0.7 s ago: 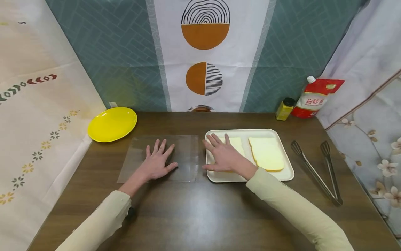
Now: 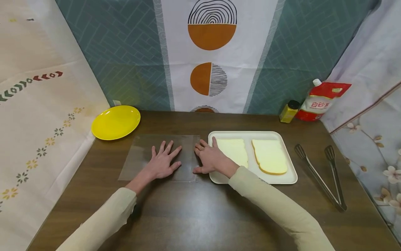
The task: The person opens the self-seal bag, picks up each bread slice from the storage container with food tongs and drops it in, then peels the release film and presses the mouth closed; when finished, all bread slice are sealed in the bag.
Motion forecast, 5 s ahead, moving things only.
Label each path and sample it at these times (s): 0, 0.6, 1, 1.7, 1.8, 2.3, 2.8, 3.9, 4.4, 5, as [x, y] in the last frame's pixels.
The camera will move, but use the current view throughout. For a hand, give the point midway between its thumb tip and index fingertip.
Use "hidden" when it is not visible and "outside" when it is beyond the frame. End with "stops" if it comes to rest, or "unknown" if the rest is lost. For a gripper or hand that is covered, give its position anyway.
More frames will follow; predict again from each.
left hand: [179, 155] [177, 155] [176, 155] [171, 154] [170, 154] [166, 151] [163, 150] [169, 153] stops
right hand: [191, 160] [189, 160] [187, 160] [187, 161] [187, 161] [188, 161] [188, 162] [183, 161] stops

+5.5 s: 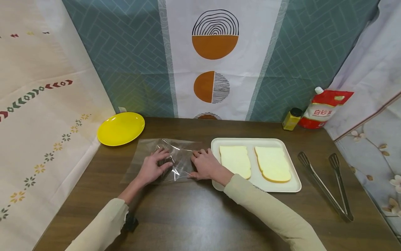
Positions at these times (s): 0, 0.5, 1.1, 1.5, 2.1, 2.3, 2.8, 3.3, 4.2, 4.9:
metal food tongs: [331, 187] [331, 187] [331, 187] [331, 187] [331, 187] [331, 187] [331, 187] [331, 187] [331, 187] [315, 187]
right hand: [187, 167] [187, 167] [188, 167] [189, 167] [189, 164] [190, 163] [261, 150] [336, 175] [329, 180] [314, 179]

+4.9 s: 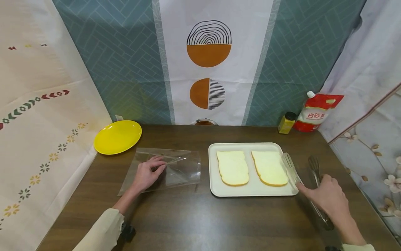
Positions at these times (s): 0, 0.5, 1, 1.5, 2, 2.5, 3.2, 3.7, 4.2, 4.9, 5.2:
white bread slice: [269, 168] [269, 168] [269, 168] [269, 168] [271, 169] [272, 164] [251, 162] [224, 165] [204, 168] [187, 169] [183, 169]
metal food tongs: [311, 189] [296, 200] [288, 201] [284, 201] [284, 201] [288, 201] [287, 194] [265, 186] [245, 179] [225, 172] [221, 171]
right hand: [310, 181] [295, 191] [285, 197] [281, 198] [281, 198] [286, 198] [277, 187] [254, 182] [234, 177] [216, 172] [212, 172]

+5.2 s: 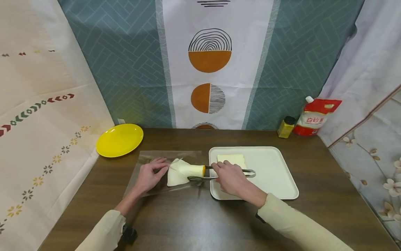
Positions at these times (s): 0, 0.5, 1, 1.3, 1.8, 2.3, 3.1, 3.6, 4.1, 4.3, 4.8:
white bread slice: [184, 172] [182, 171] [177, 172] [174, 171] [172, 171] [171, 170] [171, 170] [172, 171] stops
metal food tongs: [221, 173] [218, 172] [213, 172] [208, 171] [203, 170] [199, 170] [195, 170] [199, 169] [215, 171] [227, 173] [251, 182]
right hand: [213, 174] [209, 173] [204, 172] [199, 171] [195, 170] [192, 170] [187, 169] [193, 171] [208, 172] [216, 173] [242, 180]

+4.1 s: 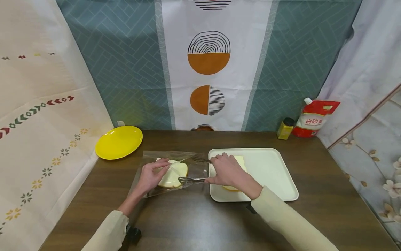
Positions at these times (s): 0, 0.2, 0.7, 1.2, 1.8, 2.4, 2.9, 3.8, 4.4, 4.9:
white bread slice: [236, 169] [236, 169] [236, 169] [236, 169] [236, 169] [236, 169] [235, 174] [234, 171] [230, 168] [213, 175]
metal food tongs: [214, 172] [226, 175] [251, 184] [256, 201] [250, 207] [244, 206] [243, 206] [245, 206] [257, 201] [255, 197]
right hand: [207, 173] [215, 175] [242, 182] [252, 201] [245, 207] [241, 204] [240, 203] [242, 205] [252, 196] [246, 193]

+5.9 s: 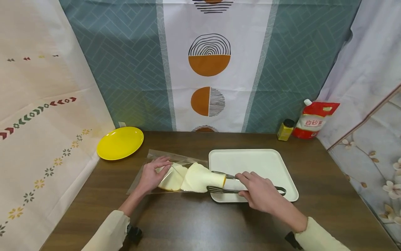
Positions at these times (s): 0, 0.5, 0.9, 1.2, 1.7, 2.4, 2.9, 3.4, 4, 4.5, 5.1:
white bread slice: [202, 178] [194, 176] [187, 175] [183, 174] [180, 174] [177, 172] [174, 172] [174, 171] [174, 171] [176, 171] [177, 171]
metal food tongs: [246, 186] [235, 180] [226, 179] [219, 179] [215, 178] [209, 176] [204, 176] [200, 175] [198, 174] [198, 173] [204, 173]
right hand: [235, 186] [226, 181] [217, 180] [212, 179] [207, 180] [202, 176] [198, 176] [195, 175] [192, 173] [194, 173] [197, 172]

